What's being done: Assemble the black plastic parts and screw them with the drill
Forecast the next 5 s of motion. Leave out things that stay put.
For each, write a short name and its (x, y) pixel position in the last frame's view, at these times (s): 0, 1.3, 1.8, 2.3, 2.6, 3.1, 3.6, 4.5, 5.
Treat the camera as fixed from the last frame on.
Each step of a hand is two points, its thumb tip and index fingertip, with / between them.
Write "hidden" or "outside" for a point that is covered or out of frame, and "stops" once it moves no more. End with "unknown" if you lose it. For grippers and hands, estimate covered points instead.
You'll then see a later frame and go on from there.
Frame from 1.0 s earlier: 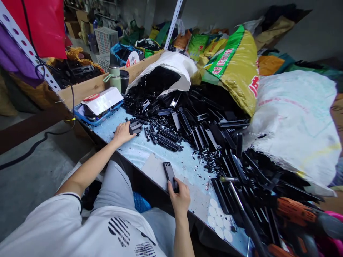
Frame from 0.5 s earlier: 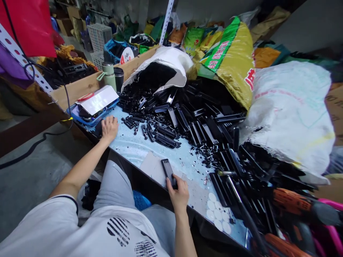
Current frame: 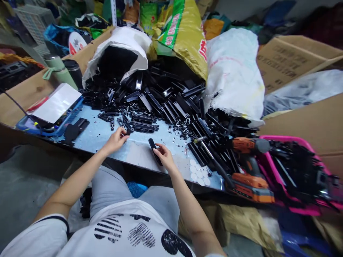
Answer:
long slotted black plastic bar: (155, 151) (162, 150) (162, 148) (163, 148) (156, 146) (152, 157) (145, 156) (142, 156) (154, 158)
short black plastic link: (126, 131) (155, 148) (160, 146) (161, 145) (154, 144) hidden hidden hidden (146, 162)
left hand: (127, 136)/(126, 133) (155, 152)/(158, 144) (157, 149)/(162, 141) (158, 149)/(164, 140) (153, 147)/(156, 139) (152, 158)/(161, 158) (154, 158)/(158, 152) (159, 167)/(158, 158) (173, 128)/(173, 126)
right hand: (154, 150)/(155, 144) (160, 153)/(159, 141) (160, 151)/(161, 138) (161, 154)/(163, 137) (154, 151)/(158, 136) (211, 115)/(214, 115) (210, 122)/(215, 122) (165, 167)/(167, 164) (171, 160)/(173, 159)

